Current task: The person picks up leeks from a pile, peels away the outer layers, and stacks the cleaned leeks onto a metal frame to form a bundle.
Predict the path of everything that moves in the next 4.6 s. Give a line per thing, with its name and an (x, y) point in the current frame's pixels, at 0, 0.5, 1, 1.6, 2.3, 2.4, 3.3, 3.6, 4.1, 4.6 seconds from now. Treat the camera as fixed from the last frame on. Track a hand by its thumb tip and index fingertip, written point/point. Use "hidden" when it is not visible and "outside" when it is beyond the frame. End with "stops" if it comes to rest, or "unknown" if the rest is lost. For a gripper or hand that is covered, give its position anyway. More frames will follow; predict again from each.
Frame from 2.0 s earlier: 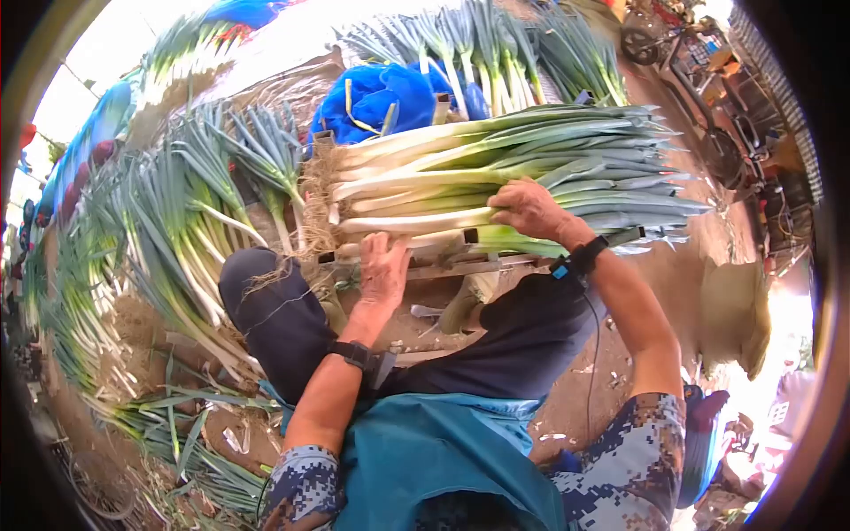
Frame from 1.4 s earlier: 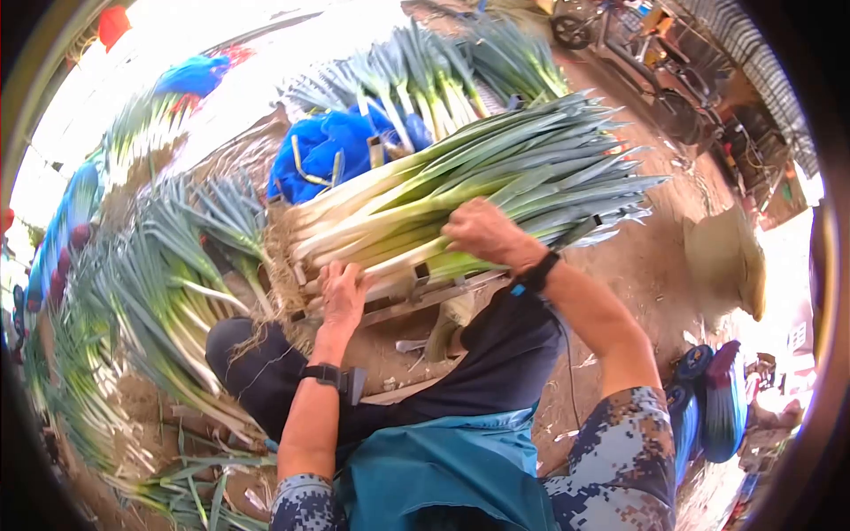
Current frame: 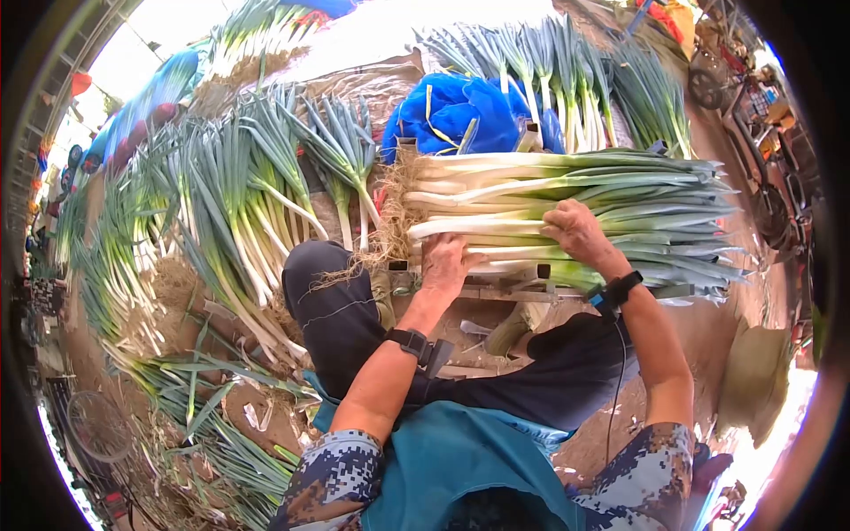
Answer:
long leek with pale green neck: (531, 226) (530, 243) (531, 218) (528, 228) (525, 230) (526, 228) (526, 216) (530, 219) (551, 229) (538, 232)
left hand: (483, 257)/(466, 248) (483, 252)/(470, 226) (478, 257)/(469, 235) (475, 255)/(468, 234) (485, 238)/(480, 220) (483, 235)/(478, 222) (483, 239)/(472, 219) (483, 229)/(476, 209) stops
right hand: (546, 231)/(551, 225) (536, 242)/(546, 242) (538, 219)/(543, 213) (527, 227)/(541, 223) (528, 230)/(544, 227) (530, 222)/(545, 220) (532, 215)/(545, 218) (530, 219)/(543, 220) (609, 212)/(619, 218) (613, 220)/(619, 222)

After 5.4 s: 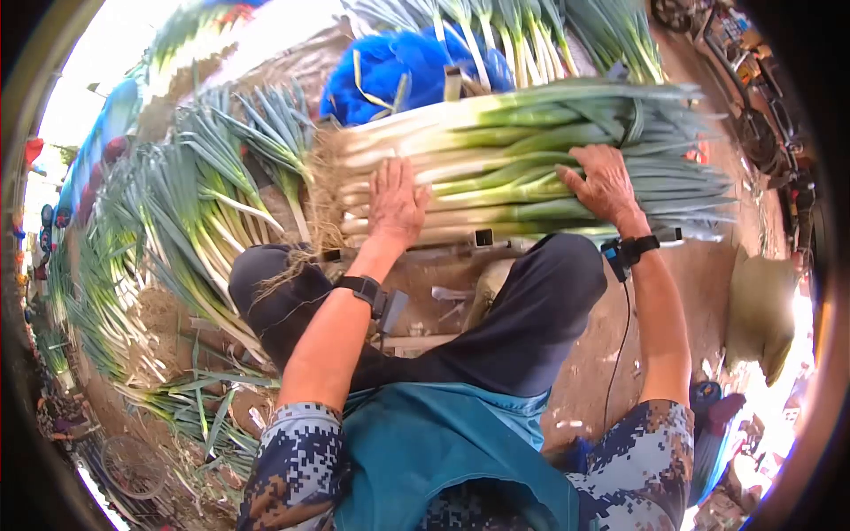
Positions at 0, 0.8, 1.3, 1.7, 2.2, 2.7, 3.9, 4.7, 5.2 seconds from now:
slender leek with long white stalk: hidden (221, 319) (221, 319) (210, 315) (203, 302) (203, 302) (203, 302) (203, 302) hidden
thick leek with fanned leaves: (303, 170) (303, 170) (303, 170) (303, 170) (303, 170) (309, 174) (274, 139) (277, 159) (252, 150)
straight leek with bushy roots: (291, 196) (291, 196) (291, 196) (291, 196) (291, 196) (291, 196) (291, 196) (285, 164) (260, 148)
left hand: (427, 187)/(404, 158) (301, 399)/(305, 400) (281, 335)/(284, 342) (257, 365)/(258, 366) (265, 305)/(268, 299) (348, 221)/(344, 229) (282, 192)/(281, 194) (297, 231)/(295, 231) (258, 219)/(261, 216)
right hand: (563, 172)/(577, 153) (588, 148)/(591, 143) (586, 159)/(590, 153) (587, 159)/(589, 152) (585, 160)/(588, 152) (592, 164)/(591, 154) (593, 163)/(593, 153) (589, 162)/(589, 152) (586, 161)/(585, 150)

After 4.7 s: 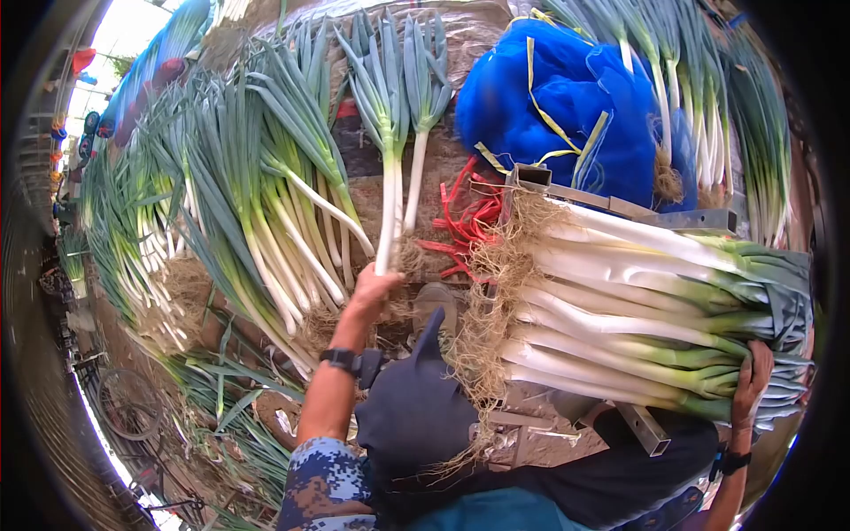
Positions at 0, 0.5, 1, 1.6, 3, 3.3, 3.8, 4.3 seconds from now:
thick leek with fanned leaves: (389, 153) (363, 143) (409, 109) (407, 129) (372, 364) (693, 337) (770, 314) (712, 308)
straight leek with bushy roots: (398, 162) (377, 146) (419, 115) (422, 137) hidden (407, 172) stops
left hand: (403, 274)/(396, 267) (365, 279)/(366, 266) (422, 218)/(418, 213) (414, 236)/(413, 232) outside/(259, 525) (253, 489)/(236, 459) (683, 443)/(698, 424) (634, 356)/(642, 345)
right hand: (750, 361)/(753, 344) (750, 362)/(754, 346) (751, 361)/(754, 343) (746, 368)/(750, 361) (399, 356)/(316, 313) unknown

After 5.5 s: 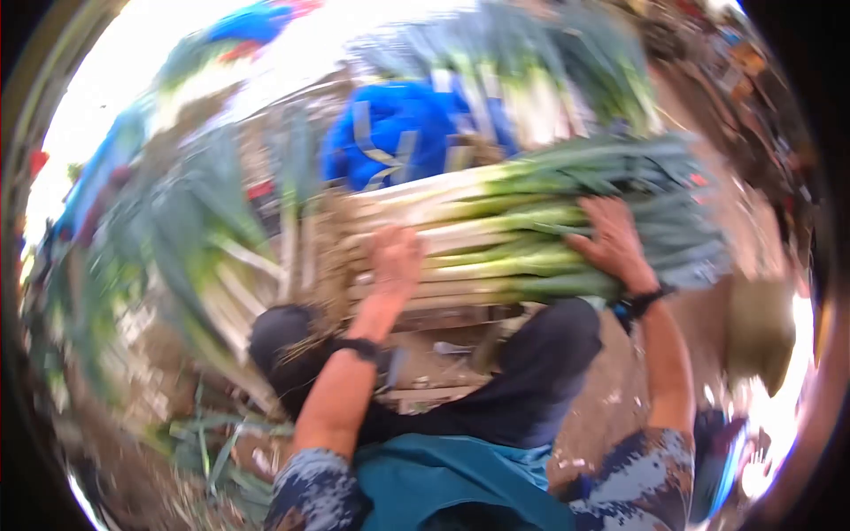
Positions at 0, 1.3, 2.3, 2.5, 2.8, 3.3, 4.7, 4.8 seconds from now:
straight leek with bushy roots: (288, 212) (261, 182) (241, 90) (332, 51) hidden hidden hidden hidden
thin leek with blue-green leaves: (311, 212) (311, 212) (311, 212) (311, 212) (311, 212) (311, 212) (313, 189) (323, 186)
left hand: (422, 244)/(414, 243) (242, 252)/(244, 245) (196, 212)/(208, 199) (311, 80)/(319, 81) (298, 208)/(297, 213) (316, 263)/(319, 268) (312, 372)/(286, 359) (329, 371)/(302, 356)
right hand: (575, 238)/(587, 201) (578, 224)/(584, 196) (571, 220)/(587, 194) (576, 222)/(590, 194) (578, 223)/(587, 194) (573, 218)/(585, 193) (277, 193)/(307, 179) (303, 198)/(323, 194)

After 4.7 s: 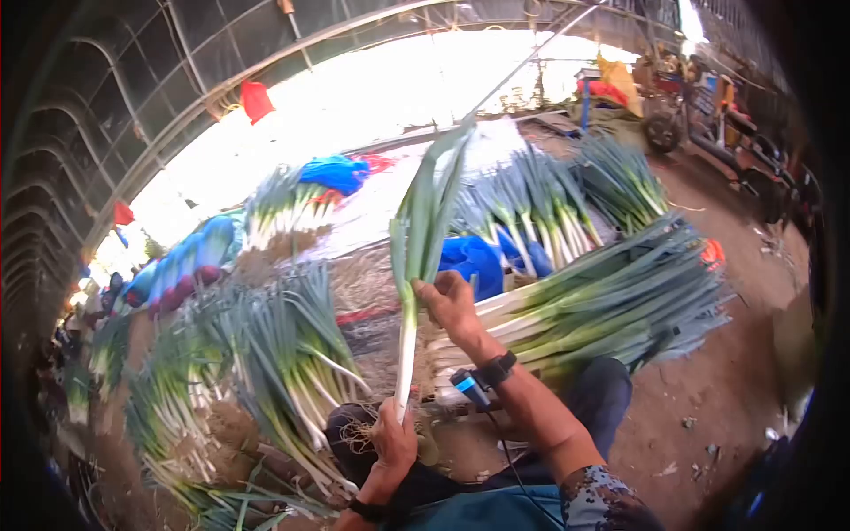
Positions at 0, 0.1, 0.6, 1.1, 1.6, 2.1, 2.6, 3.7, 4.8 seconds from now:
thin leek with blue-green leaves: (410, 305) (416, 305) (451, 296) (527, 275) (603, 315) (570, 379) (575, 385) (534, 302) (510, 279)
left hand: (410, 407)/(393, 395) (421, 411)/(403, 399) (414, 418)/(421, 414) (479, 396)/(497, 389) (530, 415)/(530, 393) (467, 424)/(471, 400) (469, 423)/(468, 398) (490, 318)/(487, 310) (495, 296)/(487, 294)
right hand: (417, 279)/(427, 279) (426, 288)/(433, 290) (491, 268)/(488, 271) (714, 343)/(712, 339) unknown

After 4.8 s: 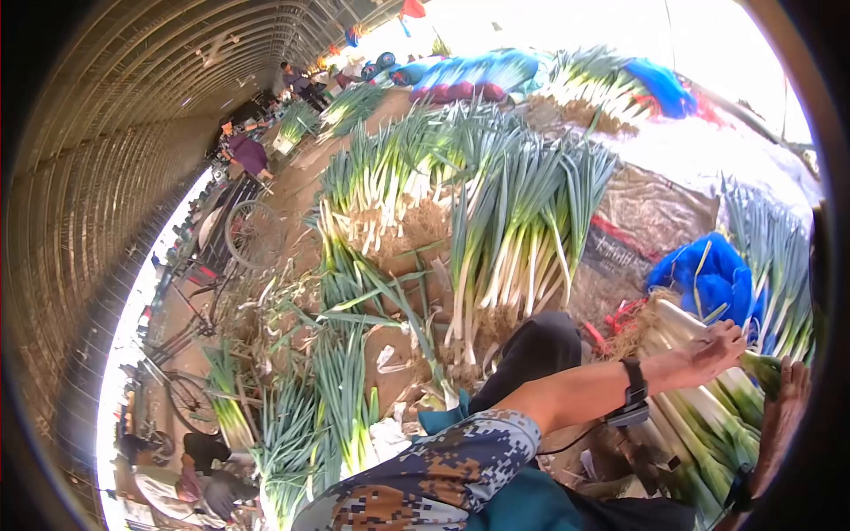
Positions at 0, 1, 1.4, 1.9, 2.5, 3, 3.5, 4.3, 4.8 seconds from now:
thin leek with blue-green leaves: (750, 362) (614, 286) (659, 290) (732, 312) hidden (741, 392) (731, 396) (726, 398) (726, 388)
pale strip of leek skin: hidden (491, 240) (346, 290) hidden hidden hidden hidden hidden hidden
left hand: (734, 366)/(732, 357) (479, 239)/(482, 240) (330, 265)/(329, 275) (389, 358)/(383, 349) (710, 386)/(713, 379) (706, 403)/(709, 398) (700, 374)/(705, 364) (698, 373)/(701, 364) (687, 349)/(676, 338)
right hand: (779, 399)/(793, 360) (654, 308)/(654, 266) (691, 306)/(687, 278) (757, 340)/(757, 306) unknown

